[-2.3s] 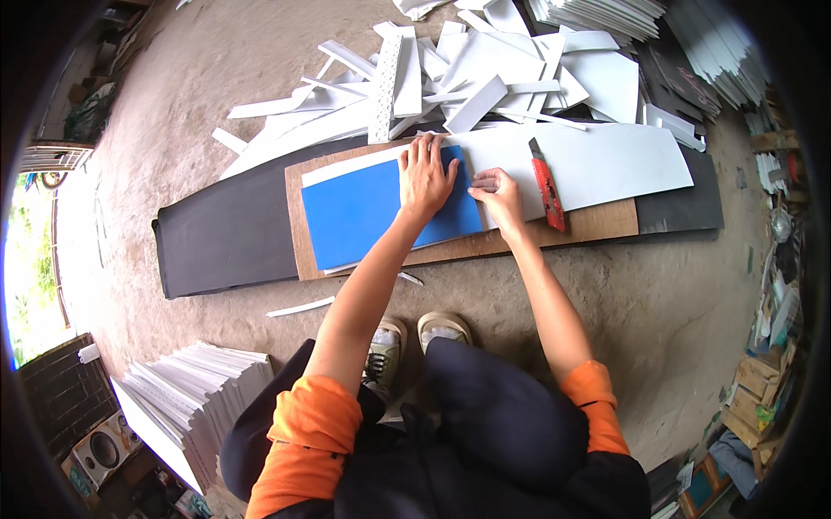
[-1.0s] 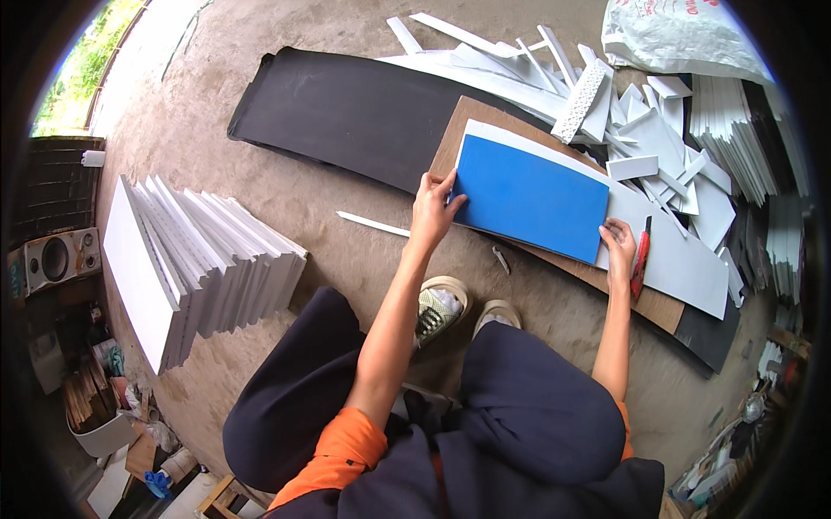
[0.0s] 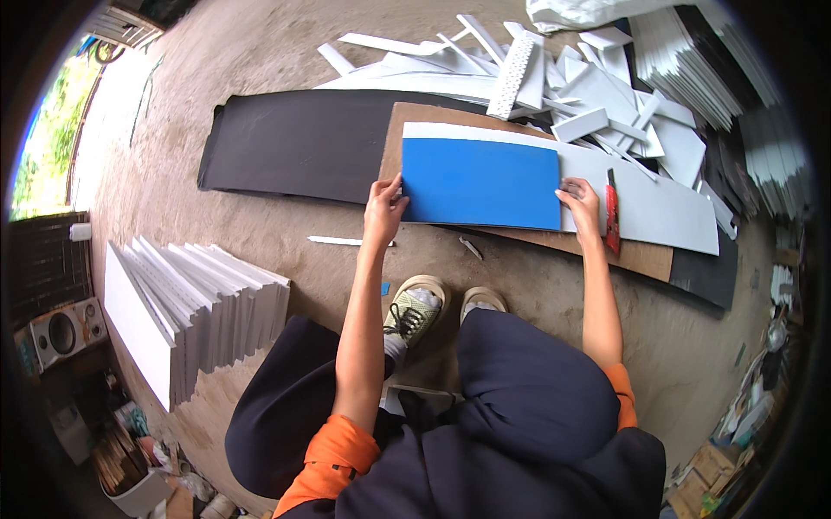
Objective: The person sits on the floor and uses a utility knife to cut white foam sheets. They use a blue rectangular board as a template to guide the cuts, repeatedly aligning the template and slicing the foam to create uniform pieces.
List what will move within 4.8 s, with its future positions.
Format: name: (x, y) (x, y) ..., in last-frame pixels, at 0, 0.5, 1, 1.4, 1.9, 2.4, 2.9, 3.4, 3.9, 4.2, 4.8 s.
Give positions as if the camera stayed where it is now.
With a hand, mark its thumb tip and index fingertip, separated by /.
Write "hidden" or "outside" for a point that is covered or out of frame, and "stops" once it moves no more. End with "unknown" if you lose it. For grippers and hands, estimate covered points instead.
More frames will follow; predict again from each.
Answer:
blue rectangular template board: (480, 183) (483, 182) (485, 180) (487, 178) (485, 172) (483, 169) (469, 168) (483, 170) stops
red utility knife: (612, 214) (612, 214) (612, 214) (607, 200) (566, 169) (560, 156) (544, 143) (556, 212) (552, 237) (550, 240) (572, 157)
left hand: (405, 199)/(400, 172) (469, 225)/(437, 168) unknown
right hand: (556, 193)/(563, 180) (549, 189)/(556, 181) (559, 194)/(568, 188) (598, 211)/(615, 198) (557, 178)/(573, 171) (555, 165)/(563, 166) (548, 153)/(553, 158) (554, 223)/(559, 220) (549, 251)/(554, 248) (553, 255)/(556, 252) (571, 172)/(577, 168)

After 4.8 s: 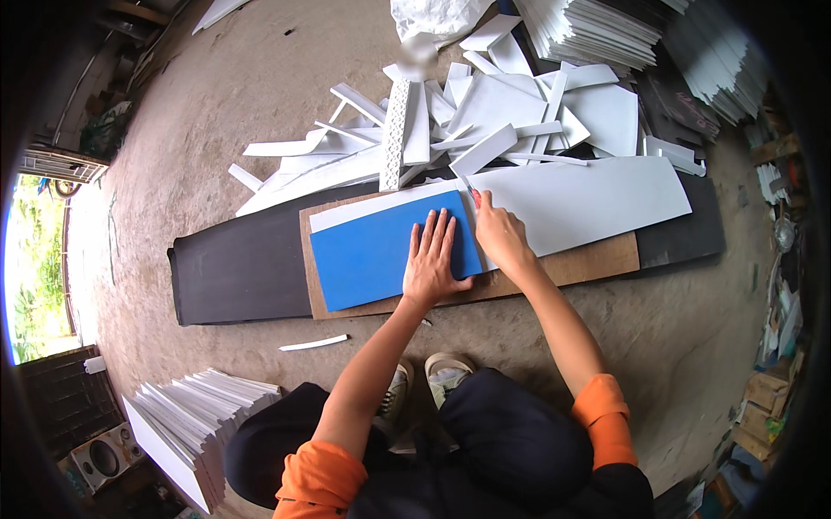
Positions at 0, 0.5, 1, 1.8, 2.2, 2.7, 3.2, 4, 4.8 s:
blue rectangular template board: (392, 247) (395, 250) (393, 244) (384, 242) (273, 230) (276, 240) stops
red utility knife: (476, 199) (461, 192) (484, 268) (512, 230) (509, 233) (524, 233) (541, 245) (537, 257) (529, 247)
long white foam sheet: (558, 208) (558, 208) (558, 208) (558, 208) (558, 208) (555, 212) (573, 150) (572, 168) (573, 160)
right hand: (482, 213)/(489, 205) (458, 203)/(467, 198) (485, 272)/(491, 273) (504, 234)/(509, 233) (503, 241)/(510, 233) (525, 254)/(524, 246) (538, 269)/(549, 257) (536, 281)/(548, 270) (536, 272)/(540, 264)

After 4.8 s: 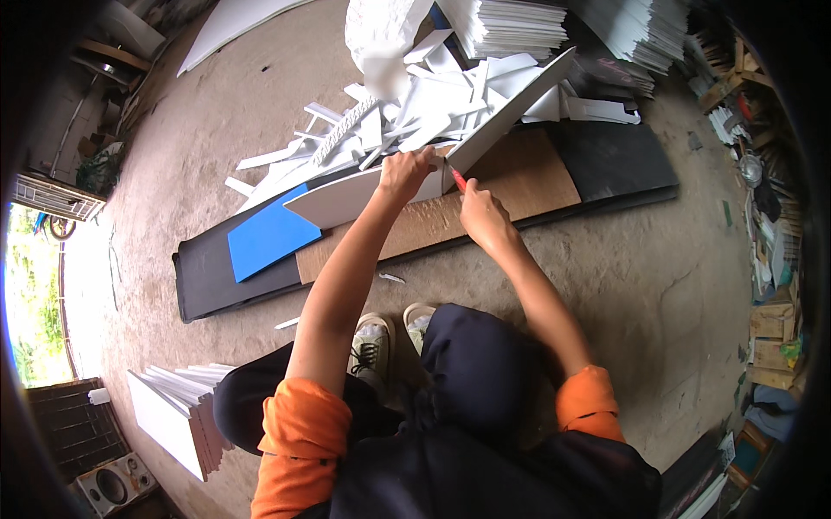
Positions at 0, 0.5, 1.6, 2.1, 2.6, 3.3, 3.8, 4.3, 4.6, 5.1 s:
blue rectangular template board: (273, 234) (273, 234) (273, 234) (273, 234) (273, 234) (270, 231) (304, 204) (356, 220) (363, 226) (343, 202)
red utility knife: (460, 180) (451, 181) (461, 218) (494, 150) (420, 129) (448, 186) (441, 175) (449, 183) stops
rectangular white foam piece: hidden hidden hidden (385, 197) (325, 236) (358, 210) (357, 231) (357, 231) (343, 185) (323, 170)
left hand: (435, 168)/(429, 154) (436, 171)/(432, 154) (441, 156)/(431, 141) (403, 142)/(395, 114) (298, 195)/(285, 184) (267, 242)/(266, 258) (321, 221)/(309, 221) (276, 244)/(266, 245) (308, 226)/(289, 225) (278, 213)/(266, 205)
right hand: (471, 199)/(475, 196) (461, 195)/(465, 192) (463, 231)/(470, 226) (473, 168)/(487, 167) (398, 149)/(422, 136) (429, 194)/(438, 192) (441, 183)/(457, 163) (401, 194)/(411, 172) (406, 200)/(422, 176) (391, 173)/(404, 153)

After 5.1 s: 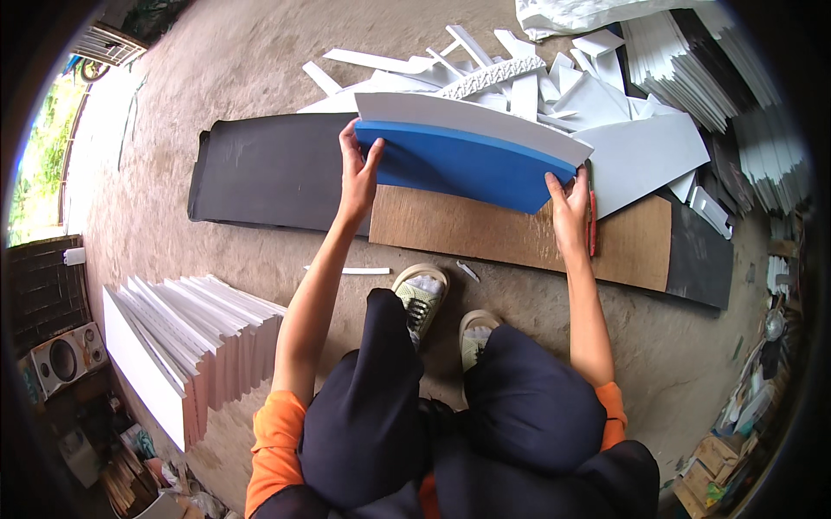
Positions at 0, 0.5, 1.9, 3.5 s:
blue rectangular template board: (465, 165) (463, 178) (476, 162) (463, 187)
rectangular white foam piece: (473, 121) (468, 154) (554, 188) (510, 159)
left hand: (382, 142)/(366, 122) (388, 175)/(352, 151) (468, 121)/(498, 91) (433, 187)/(407, 155)
right hand: (549, 174)/(567, 156) (536, 198)/(548, 185) (547, 179)/(590, 116) (490, 191)/(508, 160)

